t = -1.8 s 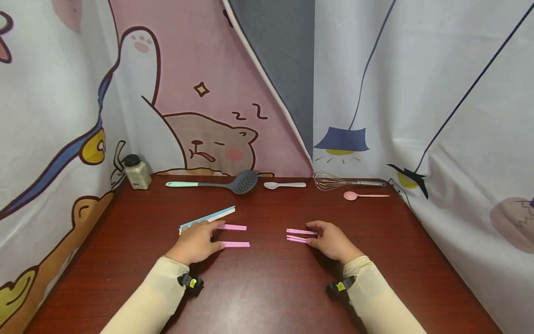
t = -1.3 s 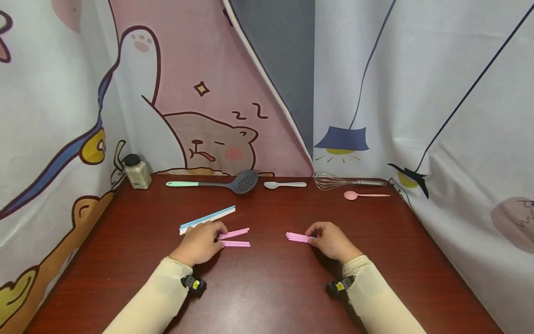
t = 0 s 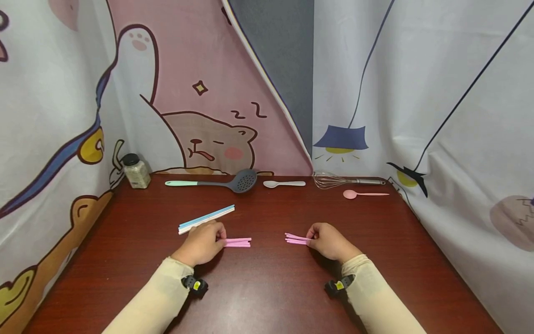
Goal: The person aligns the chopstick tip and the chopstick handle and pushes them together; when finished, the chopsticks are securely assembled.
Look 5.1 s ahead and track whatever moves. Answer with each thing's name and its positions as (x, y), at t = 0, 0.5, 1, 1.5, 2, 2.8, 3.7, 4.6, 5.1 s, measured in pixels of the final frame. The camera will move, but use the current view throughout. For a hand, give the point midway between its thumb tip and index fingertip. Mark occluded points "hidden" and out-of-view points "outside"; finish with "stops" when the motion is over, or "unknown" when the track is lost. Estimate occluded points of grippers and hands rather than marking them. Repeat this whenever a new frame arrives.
pink chopstick handle: (237, 239) (250, 234) (252, 233) (254, 231) (253, 228) (246, 226) (197, 210) (196, 217) (196, 217)
pink chopstick tip: (300, 237) (285, 235) (284, 235) (285, 232) (285, 229) (280, 227) (222, 205) stops
left hand: (230, 241) (241, 236) (244, 237) (246, 234) (245, 231) (237, 227) (188, 213) (206, 220) (228, 239)
right hand: (314, 242) (300, 238) (298, 238) (297, 234) (298, 232) (299, 229) (300, 229) (304, 232) (312, 240)

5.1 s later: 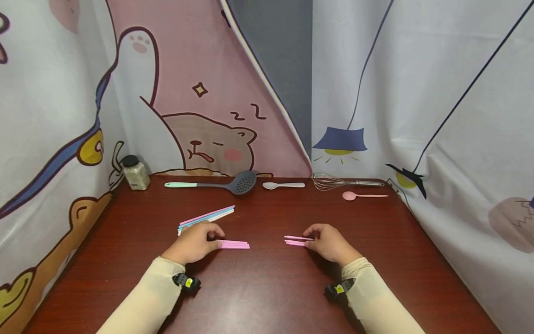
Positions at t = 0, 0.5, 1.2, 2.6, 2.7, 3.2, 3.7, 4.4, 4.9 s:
pink chopstick handle: (232, 241) (233, 243) (232, 243) (247, 237) (247, 237) (249, 235) (250, 231) (250, 231) (239, 221)
pink chopstick tip: (298, 238) (298, 240) (293, 238) (281, 237) (281, 238) (283, 232) (283, 231) (283, 231) (272, 220)
left hand: (227, 241) (227, 245) (228, 244) (242, 239) (242, 239) (243, 238) (243, 233) (242, 232) (229, 223)
right hand: (311, 242) (312, 245) (307, 242) (295, 240) (295, 240) (296, 234) (296, 232) (294, 234) (298, 229)

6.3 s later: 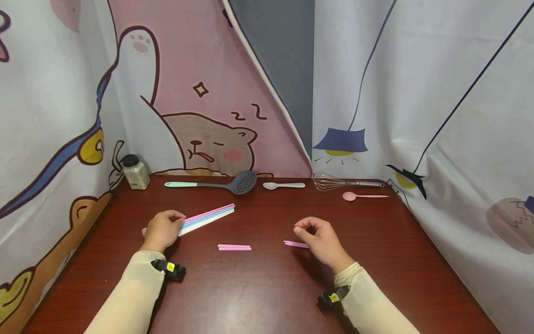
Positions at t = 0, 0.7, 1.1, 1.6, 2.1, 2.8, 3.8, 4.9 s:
pink chopstick handle: (234, 246) (234, 246) (235, 246) (238, 248) (239, 246) (250, 235) stops
pink chopstick tip: (295, 242) (295, 242) (296, 243) (298, 245) (297, 243) (284, 236) (284, 234) (285, 231)
left hand: (189, 219) (227, 239) (229, 247) (230, 251) (233, 247) (244, 237) stops
right hand: (301, 229) (306, 242) (310, 246) (312, 250) (311, 247) (295, 238) stops

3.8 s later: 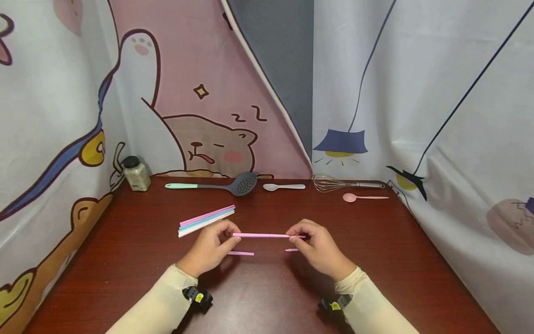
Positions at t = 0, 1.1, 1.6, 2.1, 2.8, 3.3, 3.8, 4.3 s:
pink chopstick handle: (250, 235) (250, 233) (253, 234) (253, 234) (218, 213) (192, 211) (193, 216) (197, 215)
pink chopstick tip: (284, 236) (285, 233) (286, 234) (284, 234) (248, 207) (217, 203) (220, 209) (220, 206)
left hand: (246, 238) (244, 236) (245, 238) (246, 239) (211, 220) (185, 214) (186, 219) (212, 226)
right hand: (295, 238) (296, 236) (296, 234) (294, 235) (301, 233) (305, 238) (305, 238) (305, 244)

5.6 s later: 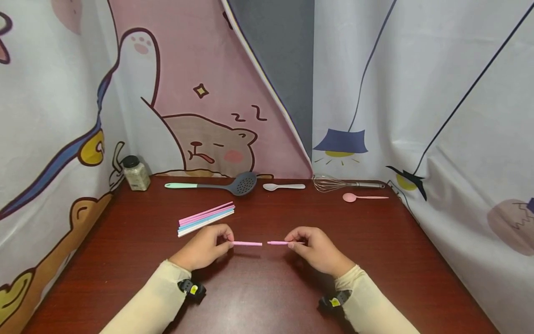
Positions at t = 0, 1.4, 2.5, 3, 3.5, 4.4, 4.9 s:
pink chopstick handle: (246, 243) (251, 237) (251, 234) (252, 235) (252, 236) (199, 205) (194, 209)
pink chopstick tip: (283, 243) (285, 238) (284, 236) (285, 236) (284, 236) (226, 199) (220, 203)
left hand: (238, 245) (243, 238) (245, 235) (245, 236) (245, 237) (192, 209) (186, 212)

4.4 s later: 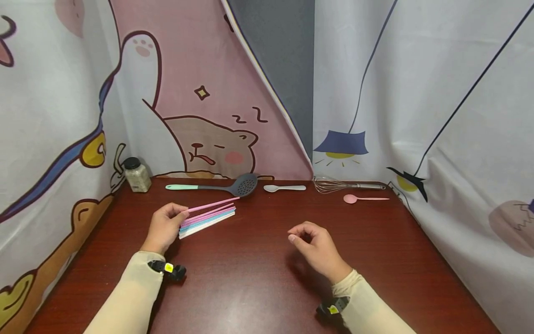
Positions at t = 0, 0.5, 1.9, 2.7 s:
pink chopstick handle: (200, 207) (195, 211) (197, 214) (196, 217)
left hand: (193, 211) (187, 214) (190, 217) (198, 224)

